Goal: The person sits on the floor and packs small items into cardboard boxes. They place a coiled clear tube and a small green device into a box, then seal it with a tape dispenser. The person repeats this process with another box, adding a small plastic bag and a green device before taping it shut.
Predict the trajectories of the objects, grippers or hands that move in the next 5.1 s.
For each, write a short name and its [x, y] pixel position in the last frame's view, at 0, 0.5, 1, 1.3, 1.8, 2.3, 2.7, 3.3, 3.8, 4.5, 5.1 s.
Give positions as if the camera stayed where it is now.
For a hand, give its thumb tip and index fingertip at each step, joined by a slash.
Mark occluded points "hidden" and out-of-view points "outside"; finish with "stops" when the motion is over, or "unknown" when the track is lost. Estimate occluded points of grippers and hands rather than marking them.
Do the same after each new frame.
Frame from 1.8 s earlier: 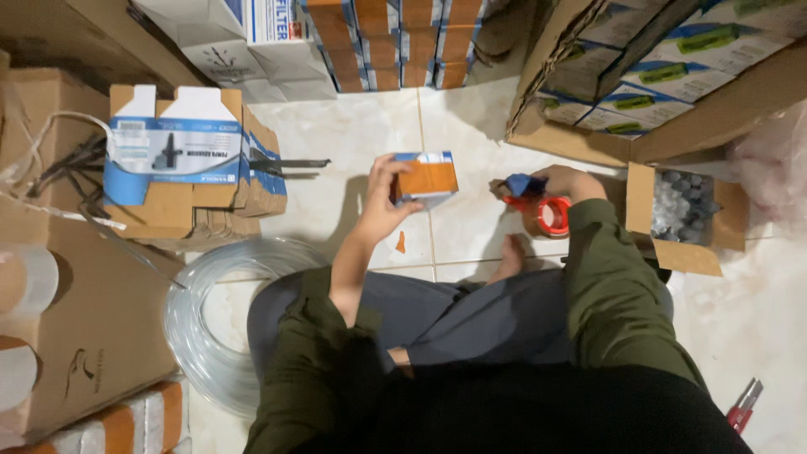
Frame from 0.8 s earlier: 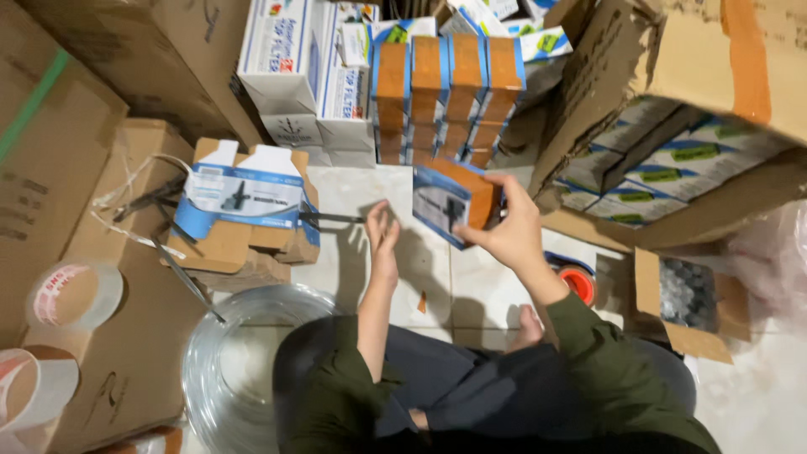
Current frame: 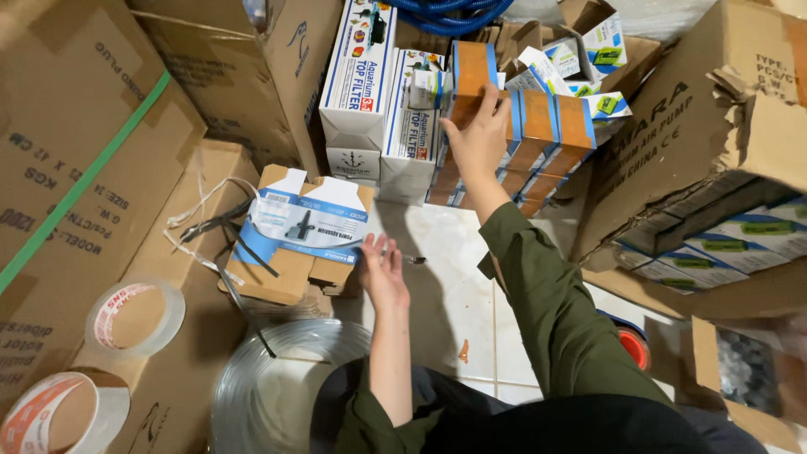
blue box with orange tape: [473, 78] [470, 111] stops
blue aquarium pump box: [303, 233] [290, 236] [470, 267] [563, 328] [535, 403] [543, 404] [527, 391] [522, 399] [550, 372] [502, 349] [498, 353]
left hand: [361, 245]/[371, 237] [344, 248]/[356, 239] [481, 336]/[468, 315] [530, 390]/[526, 407] [477, 336]/[449, 305] [496, 350]/[506, 338] [498, 361]/[494, 314] [504, 361]/[510, 346] [498, 358]/[498, 324] [296, 332]/[285, 318] [284, 336]/[281, 336]
right hand: [443, 121]/[486, 85] [501, 321]/[517, 271] [565, 361]/[525, 323] [599, 350]/[583, 347] [572, 410]/[539, 382] [558, 379]/[543, 327] [539, 349]/[542, 330] [510, 366]/[522, 365] [525, 374]/[518, 359] [498, 376]/[484, 356] [470, 386]/[467, 373]

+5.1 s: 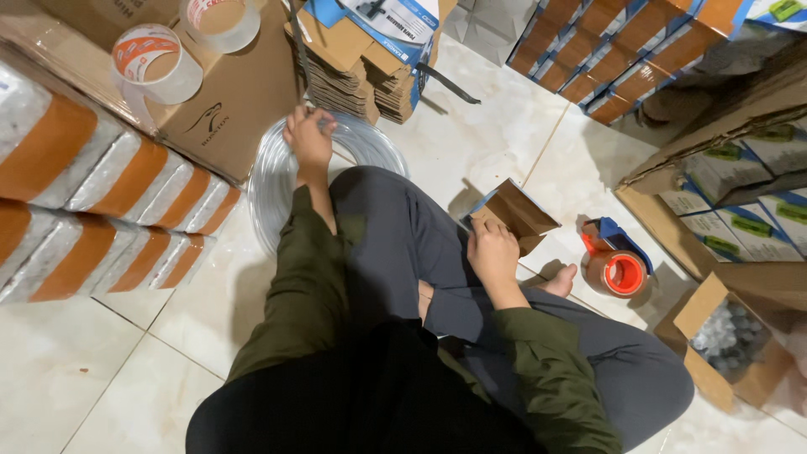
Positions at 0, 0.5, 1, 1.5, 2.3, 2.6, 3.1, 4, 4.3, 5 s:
blue aquarium pump box: [511, 217] [514, 219] [514, 219] [514, 219] [514, 219] [514, 219] [514, 219] [534, 239] [543, 259] [546, 239]
short clear tube: [315, 126] [376, 169] [469, 216] [471, 243] [567, 262] [503, 250] [485, 241] hidden hidden [509, 242]
left hand: [335, 125]/[331, 124] [439, 212]/[429, 199] [454, 207]/[441, 196] [543, 289]/[547, 288] [546, 309]/[559, 287] [530, 269]/[523, 260] [506, 209]/[532, 213] [503, 230]/[509, 209] [518, 251]/[543, 239] [505, 233]/[524, 217]
right hand: [472, 236]/[474, 224] [460, 245]/[492, 207] [547, 264]/[525, 274] [593, 249]/[589, 224] [644, 284]/[629, 267] [534, 258]/[537, 259] [524, 258]/[498, 257] [505, 248]/[505, 236] [509, 255]/[505, 253] [553, 249]/[551, 258]

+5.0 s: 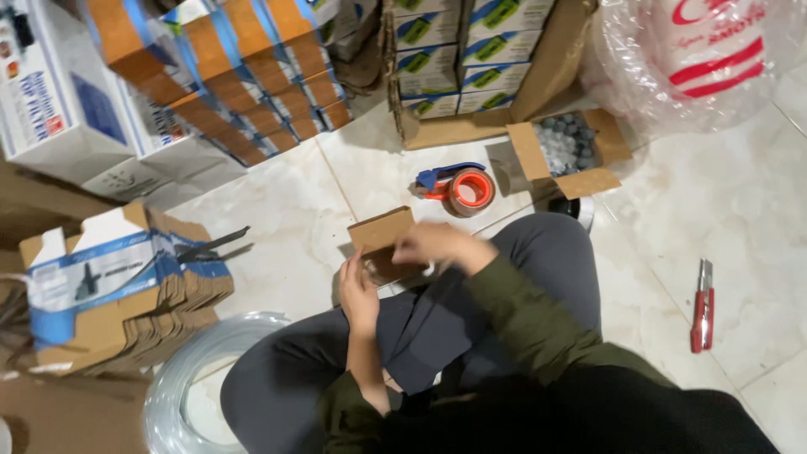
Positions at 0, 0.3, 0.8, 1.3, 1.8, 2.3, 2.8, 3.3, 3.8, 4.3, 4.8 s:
blue aquarium pump box: [385, 248] [391, 247] [404, 238] [411, 235] [399, 229] [390, 224] [386, 229] [373, 255] [355, 285] stops
white, green and blue product box: [430, 107] [430, 107] [430, 107] [430, 107] [430, 107] [423, 104] [434, 110] [412, 121] [337, 297] [351, 294] [325, 297]
left hand: [364, 274]/[360, 250] [373, 271]/[362, 249] [379, 264]/[367, 245] [381, 263]/[369, 242] [382, 258]/[368, 236] [382, 263]/[370, 239] [388, 264]/[376, 238] [381, 265]/[368, 250] [361, 315]/[309, 279] [351, 321]/[334, 267] [337, 311]/[313, 264]
right hand: [388, 258]/[402, 256] [531, 124]/[538, 122] [546, 148]/[550, 115] [539, 125]/[543, 126] [404, 215]/[408, 209] [415, 136]/[414, 93] [428, 128]/[419, 104] [401, 129]/[434, 82] [350, 331]/[326, 259] [390, 309]/[359, 265] [356, 304]/[348, 314]

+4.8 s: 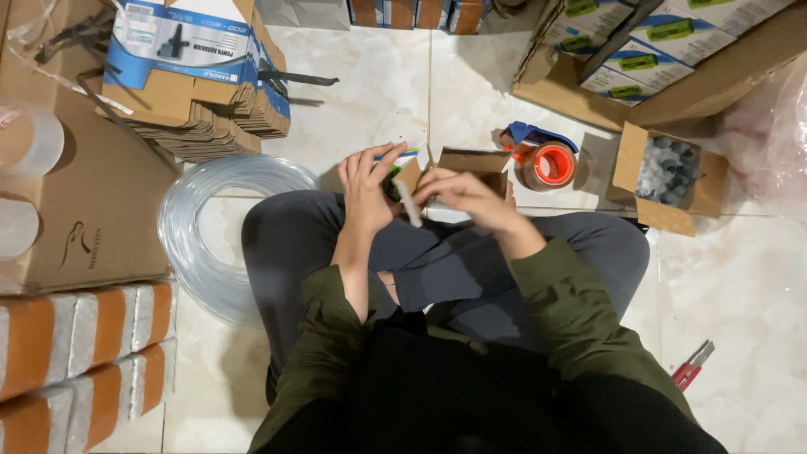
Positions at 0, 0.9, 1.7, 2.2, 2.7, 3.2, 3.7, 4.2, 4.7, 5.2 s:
blue aquarium pump box: [473, 177] [473, 177] [473, 177] [473, 177] [473, 177] [473, 177] [473, 177] [482, 173] stops
white, green and blue product box: [401, 180] [412, 179] [445, 184] [402, 156] [378, 157] [381, 147] [385, 143] [386, 117] stops
green air pump with black cord: hidden hidden hidden hidden [431, 209] [476, 171] [462, 180] [453, 184] [445, 174] [457, 183]
left hand: [395, 201]/[406, 144] [407, 196]/[400, 145] [419, 215]/[351, 125] [426, 175]/[328, 141] [366, 155]/[305, 148] [341, 150]/[376, 157] [359, 163]/[384, 171] [443, 173]/[416, 169] [431, 172]/[421, 159] [439, 178]/[440, 163]
right hand: [436, 199]/[417, 206] [438, 186]/[432, 182] [484, 146]/[471, 141] [456, 159]/[434, 154] [446, 185]/[430, 159] [483, 205]/[485, 138] [483, 199]/[471, 165] [459, 204]/[454, 170] [462, 188]/[455, 160] [476, 193]/[491, 187]

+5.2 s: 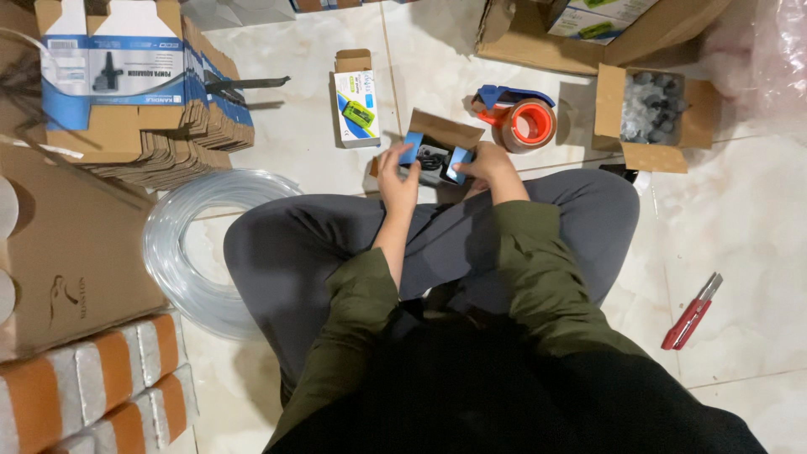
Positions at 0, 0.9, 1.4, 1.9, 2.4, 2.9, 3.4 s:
red and blue tape dispenser: [518, 119] [518, 119] [518, 119] [512, 119] [432, 86] [436, 117] [436, 117]
blue aquarium pump box: [438, 151] [393, 155] [409, 140] [395, 69] [341, 10] [326, 8] outside
left hand: [414, 159]/[410, 144] [399, 161]/[377, 132] [400, 175]/[411, 124] [394, 161]/[413, 114] [387, 144]/[399, 99] [411, 149]/[421, 98] [385, 137]/[395, 82]
right hand: [455, 166]/[470, 157] [419, 169]/[399, 153] [437, 176]/[408, 161] [526, 136]/[519, 94] [441, 114]/[426, 67] [453, 148]/[429, 112] [456, 149]/[430, 110]

